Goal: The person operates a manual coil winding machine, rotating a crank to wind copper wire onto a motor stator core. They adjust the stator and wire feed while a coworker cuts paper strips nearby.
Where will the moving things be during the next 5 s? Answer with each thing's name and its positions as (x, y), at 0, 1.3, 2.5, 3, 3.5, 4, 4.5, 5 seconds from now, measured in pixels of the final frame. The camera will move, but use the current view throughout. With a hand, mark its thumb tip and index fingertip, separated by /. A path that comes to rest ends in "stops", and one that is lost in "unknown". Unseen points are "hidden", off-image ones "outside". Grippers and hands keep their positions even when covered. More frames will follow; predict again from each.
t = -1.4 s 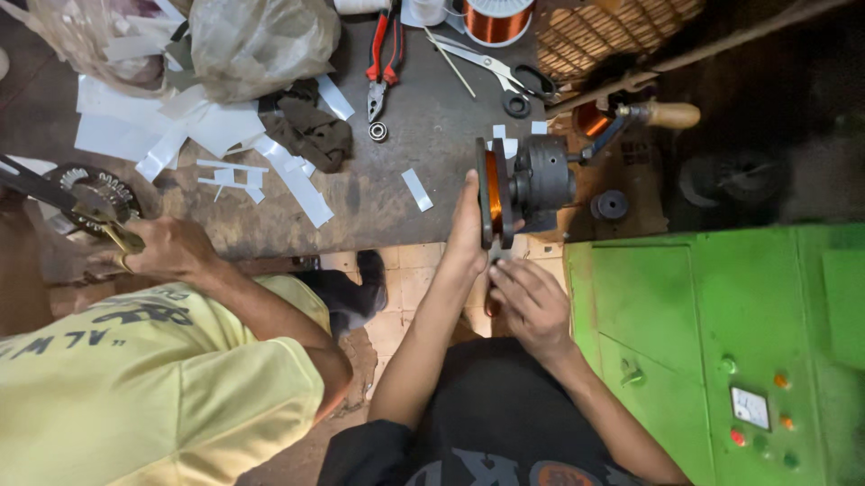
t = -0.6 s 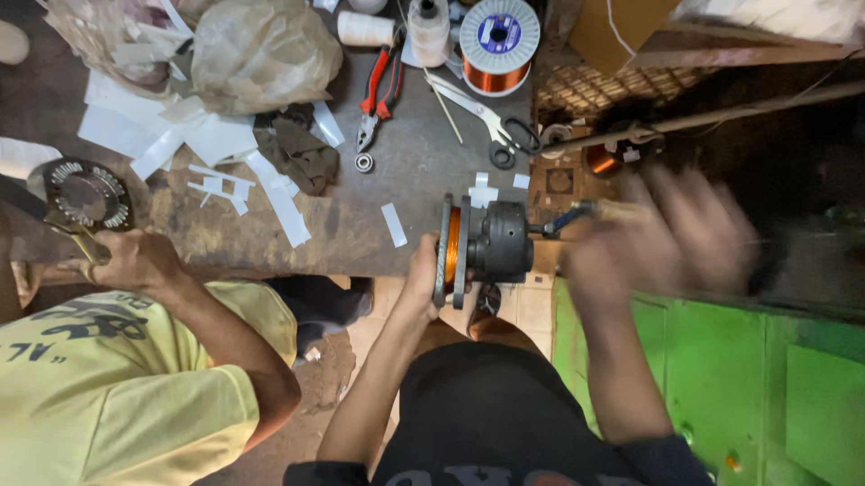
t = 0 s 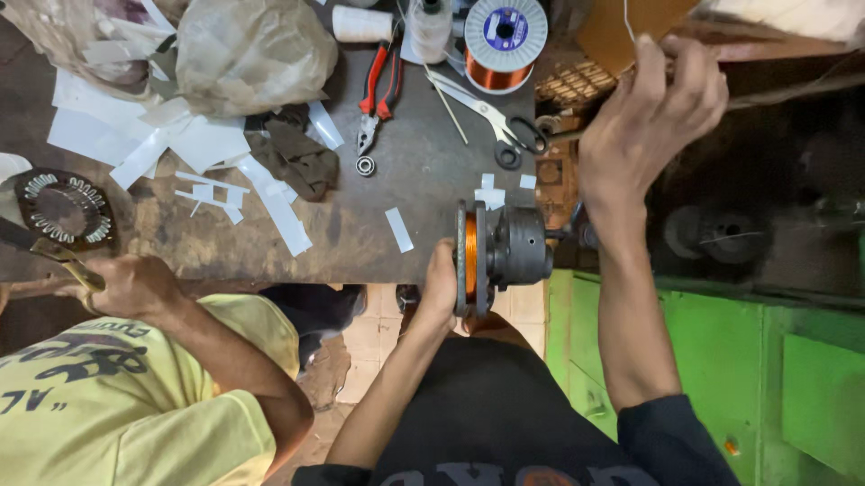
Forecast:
slotted brown former plate: (461, 257) (450, 297) (442, 301) (440, 299) (443, 307) (446, 303) (457, 287) (460, 279)
former with copper coil: (474, 257) (469, 298) (465, 301) (468, 304) (466, 306) (467, 304) (472, 297) (482, 278)
small metal nut: hidden hidden hidden hidden (442, 269) (427, 234) (434, 202) (434, 202)
left hand: (445, 240)/(471, 242) (436, 266)/(446, 234) (407, 287)/(405, 259) (430, 273)/(423, 249) (443, 278)/(435, 252) (423, 251)/(418, 242) (435, 264)/(427, 237) (478, 302)/(429, 231)
right hand: (633, 83)/(662, 45) (489, 292)/(430, 294) (496, 290)/(436, 303) (497, 291)/(438, 301) (494, 296)/(437, 303) (497, 299)/(438, 308) (501, 293)/(443, 295) (500, 277)/(449, 288)

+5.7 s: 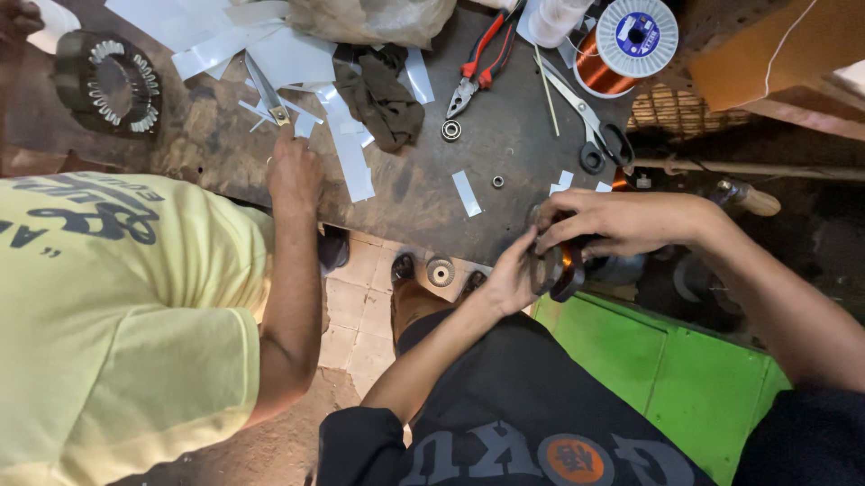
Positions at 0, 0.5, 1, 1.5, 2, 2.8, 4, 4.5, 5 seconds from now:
slotted brown former plate: (542, 257) (466, 257) (458, 247) (459, 212) (441, 255) (473, 221) (479, 215) (483, 226) (484, 227)
former with copper coil: (566, 261) (488, 269) (479, 241) (484, 213) (467, 253) hidden (496, 208) (482, 211) (468, 214)
short white paper strip: (466, 193) (466, 193) (466, 193) (466, 193) (477, 186) (484, 142) stops
left hand: (531, 229)/(559, 229) (456, 236)/(476, 229) (451, 222)/(458, 209) (457, 191)/(442, 179) (442, 235)/(428, 211) (475, 207)/(456, 187) (462, 202)/(457, 184) (467, 212)/(462, 194) (466, 208)/(464, 195)
right hand: (583, 265)/(537, 248) (506, 263)/(466, 247) (501, 267)/(478, 252) (481, 318)/(470, 300) (483, 232)/(496, 197) (486, 212)/(494, 187) (488, 203)/(500, 185) (491, 207)/(504, 196) (495, 210)/(502, 203)

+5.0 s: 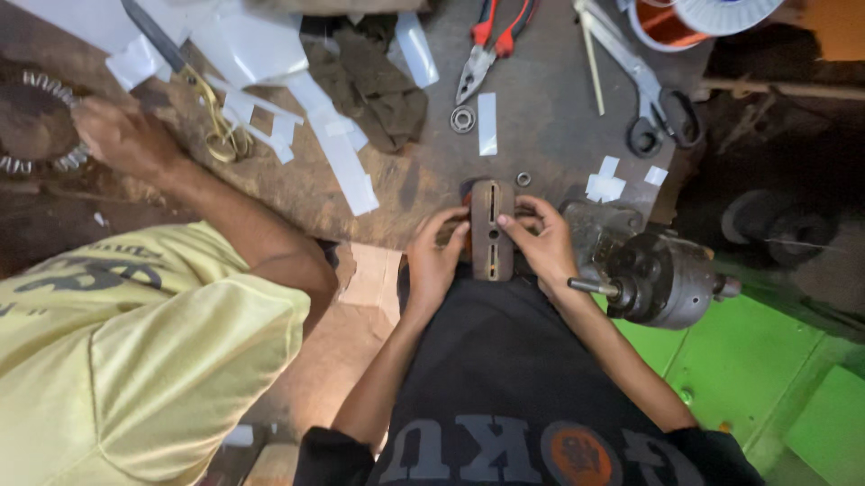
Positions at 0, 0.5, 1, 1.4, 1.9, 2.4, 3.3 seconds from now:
slotted brown former plate: (492, 229) (490, 253) (541, 182) (582, 124) (576, 129) stops
former with copper coil: (470, 235) (482, 211) (483, 226) (481, 227) (470, 221) (471, 211) (470, 197)
right hand: (502, 220)/(510, 202) (507, 260)/(510, 240) (597, 269)/(596, 231) (594, 99)/(609, 77) (475, 206)/(461, 181) (471, 194)/(469, 175) (483, 202)/(472, 173)

